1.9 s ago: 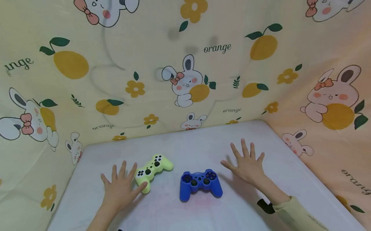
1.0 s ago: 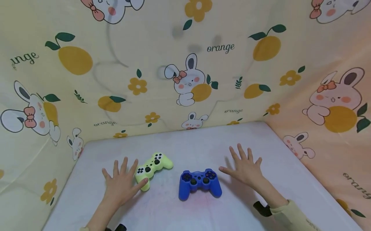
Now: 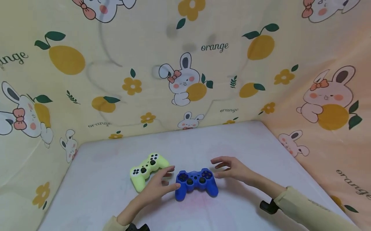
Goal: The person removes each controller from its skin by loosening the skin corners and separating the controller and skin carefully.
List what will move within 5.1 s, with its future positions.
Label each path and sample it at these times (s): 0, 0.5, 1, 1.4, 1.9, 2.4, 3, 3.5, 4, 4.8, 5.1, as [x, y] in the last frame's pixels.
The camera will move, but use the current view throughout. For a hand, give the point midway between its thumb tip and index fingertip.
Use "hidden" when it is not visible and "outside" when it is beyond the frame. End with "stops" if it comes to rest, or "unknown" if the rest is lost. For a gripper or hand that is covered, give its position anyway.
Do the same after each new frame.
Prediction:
blue game controller in a blue silicone skin: [196, 182] [196, 181] [196, 181] [196, 183] [196, 183] [198, 185] [199, 188] [199, 191] stops
left hand: [181, 175] [184, 179] [184, 179] [185, 181] [187, 178] [200, 182] [201, 186] [201, 189] stops
right hand: [217, 168] [214, 172] [213, 174] [213, 174] [213, 174] [214, 178] [215, 172] [211, 181] [209, 186] [213, 187] [214, 185]

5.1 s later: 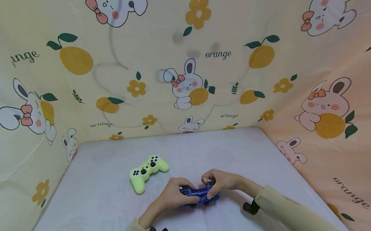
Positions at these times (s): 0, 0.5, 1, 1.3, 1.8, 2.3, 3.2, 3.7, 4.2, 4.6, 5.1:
right hand: [214, 188] [213, 188] [210, 190] [212, 191] [213, 191] [215, 189] [223, 191] [221, 190] [222, 191] [222, 191] [219, 188]

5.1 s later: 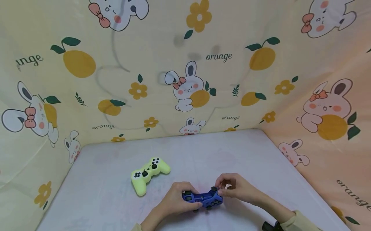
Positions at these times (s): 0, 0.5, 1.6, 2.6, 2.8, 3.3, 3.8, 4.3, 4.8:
blue game controller in a blue silicone skin: [203, 199] [204, 200] [204, 197] [202, 198] [202, 197] [201, 201] [204, 212] [204, 209] [202, 201]
left hand: [204, 200] [204, 201] [203, 198] [203, 197] [204, 198] [196, 193] [203, 213] [201, 211] [197, 200]

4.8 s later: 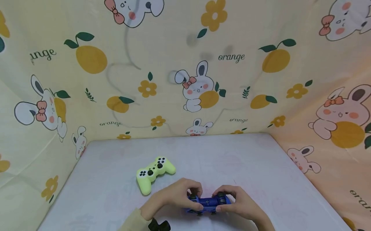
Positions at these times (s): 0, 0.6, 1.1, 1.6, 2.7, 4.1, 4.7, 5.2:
left hand: [204, 203] [202, 198] [200, 197] [200, 195] [202, 197] [192, 200] [195, 196] [198, 192]
right hand: [218, 201] [218, 196] [218, 195] [217, 193] [218, 192] [218, 195] stops

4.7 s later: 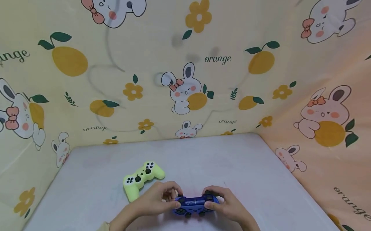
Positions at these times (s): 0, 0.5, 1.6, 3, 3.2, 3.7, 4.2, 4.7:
left hand: [183, 201] [187, 197] [168, 206] [187, 195] [187, 196] [185, 198] [184, 196] [182, 194]
right hand: [207, 199] [207, 200] [207, 200] [207, 195] [206, 195] [207, 194] [208, 191] [207, 189]

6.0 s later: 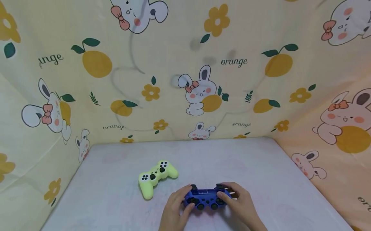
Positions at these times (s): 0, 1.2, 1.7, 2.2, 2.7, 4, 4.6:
blue game controller in a blue silicone skin: [206, 197] [206, 196] [206, 193] [205, 192] [205, 191] [204, 186] [204, 186]
left hand: [197, 195] [196, 195] [195, 191] [195, 190] [193, 191] [194, 186] [194, 187]

